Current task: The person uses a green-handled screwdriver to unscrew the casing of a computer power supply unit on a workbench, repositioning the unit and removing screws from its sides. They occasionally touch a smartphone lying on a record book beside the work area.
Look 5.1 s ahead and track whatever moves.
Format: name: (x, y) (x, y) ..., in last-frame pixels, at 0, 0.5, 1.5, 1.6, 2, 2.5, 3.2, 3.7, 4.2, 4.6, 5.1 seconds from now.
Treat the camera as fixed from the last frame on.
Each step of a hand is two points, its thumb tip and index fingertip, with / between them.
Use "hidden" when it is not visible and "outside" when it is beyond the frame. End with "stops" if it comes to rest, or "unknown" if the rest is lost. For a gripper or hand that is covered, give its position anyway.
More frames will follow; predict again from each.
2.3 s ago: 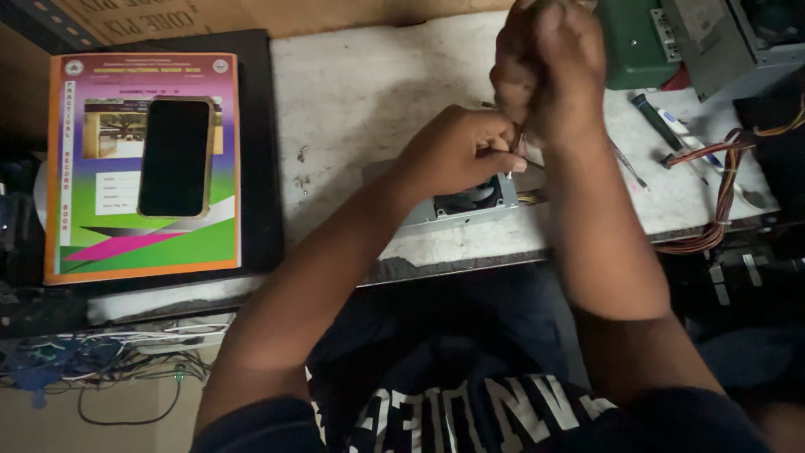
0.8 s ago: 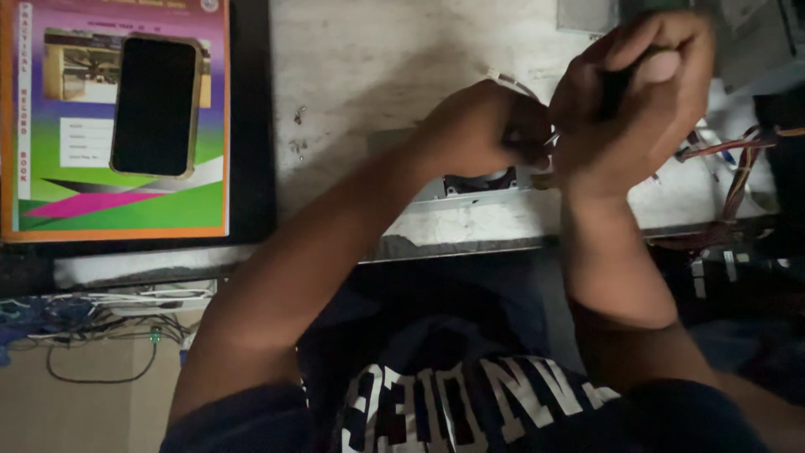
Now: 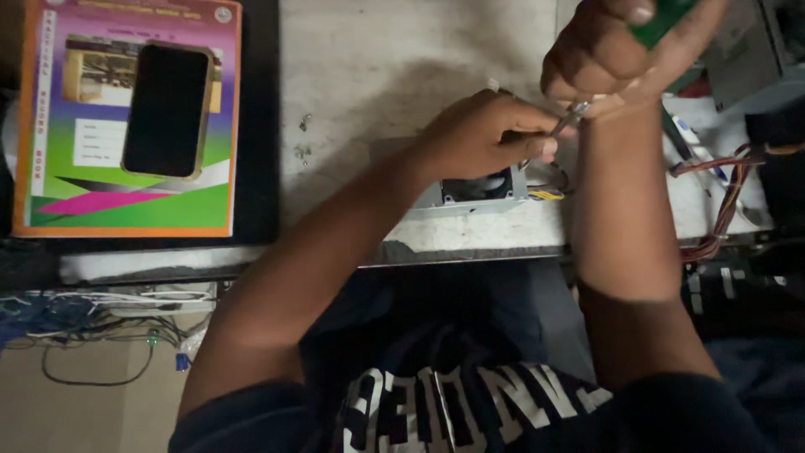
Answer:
green-handled screwdriver: (619, 60) (609, 82) (636, 75) (622, 79) (614, 70) (625, 92) (594, 92) (588, 71) (584, 95) (584, 92) (587, 83)
left hand: (554, 150)/(572, 135) (543, 163)/(538, 150) (546, 159)/(551, 145) (539, 157)/(544, 148) (533, 168)/(534, 153) (535, 172)/(534, 155) (528, 178)/(527, 152) (538, 167)/(526, 153) (527, 169)/(524, 152) (530, 182)/(529, 146) (540, 167)/(544, 154)
right hand: outside/(648, 40) (674, 67)/(629, 54) (744, 5)/(673, 51) (727, 32)/(661, 32) (658, 44)/(604, 62) (738, 51)/(626, 120) (601, 81)/(575, 100) outside/(581, 32) (636, 85)/(612, 54) (664, 87)/(564, 103) (669, 58)/(580, 87)

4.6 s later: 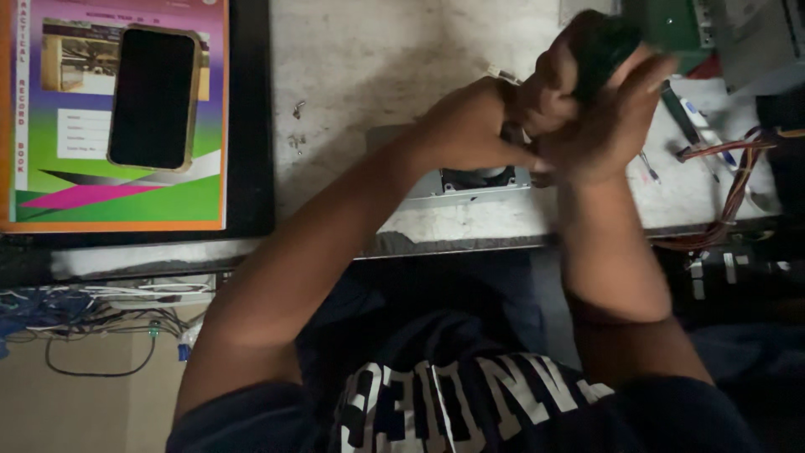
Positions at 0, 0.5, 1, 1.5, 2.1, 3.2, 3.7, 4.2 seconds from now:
green-handled screwdriver: (589, 76) (592, 66) (590, 57) (578, 45) (599, 59) (588, 83) (630, 69) (689, 80)
left hand: (531, 169)/(530, 132) (542, 154)/(545, 141) (542, 160)/(537, 141) (545, 148)/(533, 134) (532, 158)/(528, 134) (536, 157)/(532, 137) (511, 158)/(530, 128) (512, 156)/(518, 153)
right hand: (673, 69)/(567, 87) (681, 38)/(585, 70) (661, 19)/(598, 73) outside (671, 30)/(603, 33) (557, 111)/(596, 55) (600, 93)/(642, 44) (666, 99)/(710, 59)

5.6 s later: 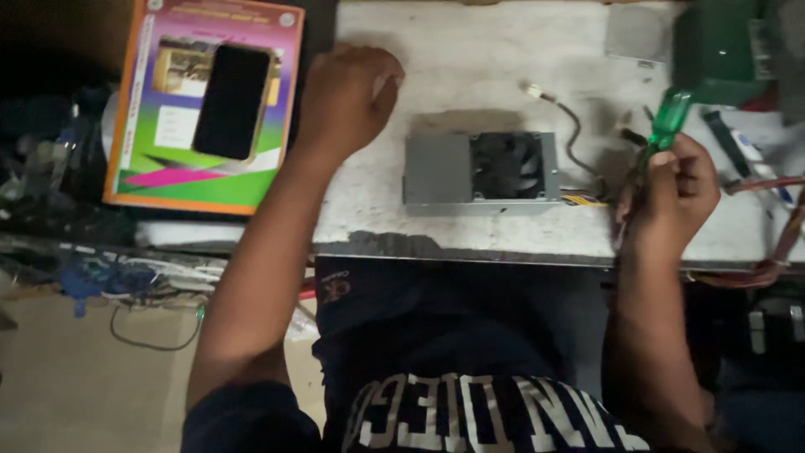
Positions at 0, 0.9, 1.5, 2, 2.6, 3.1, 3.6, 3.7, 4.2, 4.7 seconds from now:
green-handled screwdriver: (657, 143) (469, 202) (419, 209) (424, 199) (426, 186) (620, 47) (619, 63) (619, 57) (618, 59) (611, 59)
small metal clip: hidden (508, 212) (630, 126) hidden hidden hidden hidden hidden hidden hidden
left hand: (388, 82)/(391, 79) (496, 200)/(499, 191) (434, 183)/(445, 164) (435, 185)/(446, 153) (429, 164)/(431, 115) (632, 71)/outside (625, 86)/outside (629, 86)/outside (628, 91)/outside (617, 94)/outside
right hand: (664, 151)/(661, 142) (502, 221)/(524, 186) (647, 110)/(643, 117) (651, 107)/(661, 95) (671, 85)/(661, 89) (581, 118)/(641, 52) (591, 122)/(626, 81) (590, 121)/(620, 83) stops

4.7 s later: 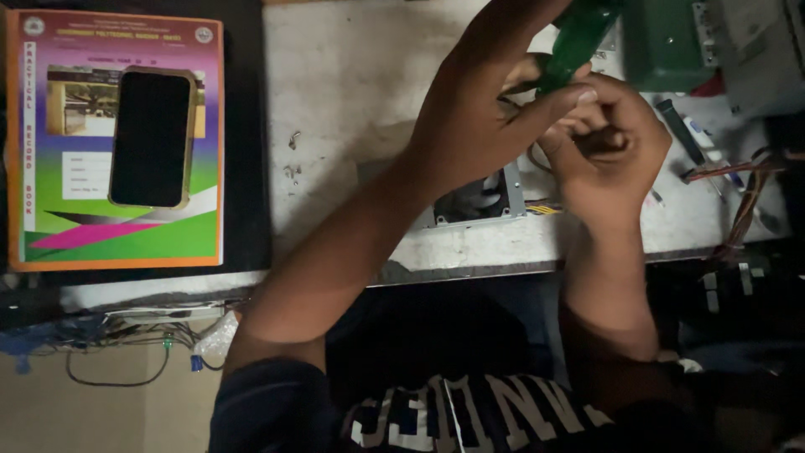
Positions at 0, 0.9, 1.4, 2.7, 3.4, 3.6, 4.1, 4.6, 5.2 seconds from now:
green-handled screwdriver: (563, 63) (589, 71) (604, 88) (620, 70) (582, 89) (599, 40) (578, 75) (610, 76) (584, 75)
left hand: (572, 96)/outside (573, 120)/(578, 72) (579, 125)/(552, 104) (526, 136)/(555, 132) (564, 145)/(559, 130) (558, 131)/(541, 126) (557, 138)/(538, 127) (556, 148)/(555, 129) (561, 152)/(535, 120)
right hand: (545, 123)/(572, 82) (622, 74)/(635, 41) (696, 65)/(649, 64) (631, 5)/outside outside/(656, 31) outside/(603, 9) (688, 34)/outside (733, 39)/(617, 21) (633, 50)/(608, 34)

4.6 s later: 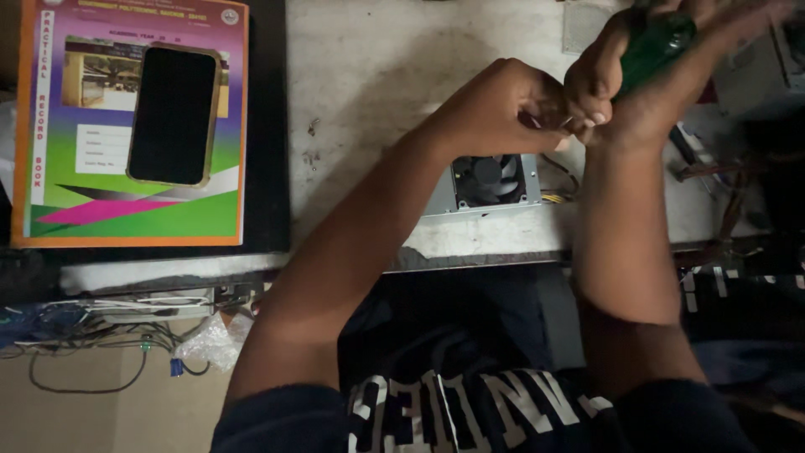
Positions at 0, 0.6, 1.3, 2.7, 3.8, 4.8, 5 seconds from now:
green-handled screwdriver: (626, 73) (600, 73) (616, 69) (548, 33) (639, 92) (502, 132) (464, 139)
left hand: (565, 146)/(563, 129) (568, 150)/(545, 120) (561, 150)/(549, 124) (564, 90)/(552, 82) (559, 118)/(564, 82) (391, 187)/(395, 159) (399, 198)/(403, 178)
right hand: (743, 40)/(634, 22) (649, 49)/(623, 37) (582, 62)/(620, 19) (623, 105)/(635, 91) (606, 93)/(614, 88) (468, 155)/(505, 82) (438, 165)/(462, 89)

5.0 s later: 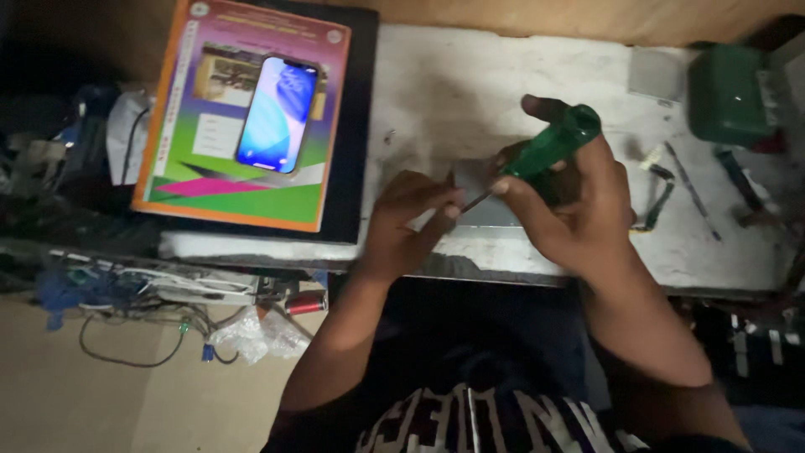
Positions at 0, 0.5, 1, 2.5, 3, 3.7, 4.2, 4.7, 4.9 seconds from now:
green-handled screwdriver: (531, 160) (533, 156) (525, 149) (508, 145) (493, 170) (508, 160) (496, 133) (477, 146) (501, 133)
left hand: (455, 211)/(462, 192) (460, 213)/(471, 193) (467, 209)/(471, 197) (475, 219)/(472, 206) (471, 217)/(471, 202) (471, 214)/(459, 205) (467, 207)/(467, 193) (466, 213)/(452, 201) (476, 213)/(454, 201)
right hand: (502, 182)/(534, 113) (503, 176)/(558, 104) (496, 176)/(544, 98) (547, 104)/(531, 148) (536, 153)/(492, 194) (558, 170)/(494, 155) (598, 92)/(476, 150) (521, 119)/(465, 115) (519, 137)/(506, 85)

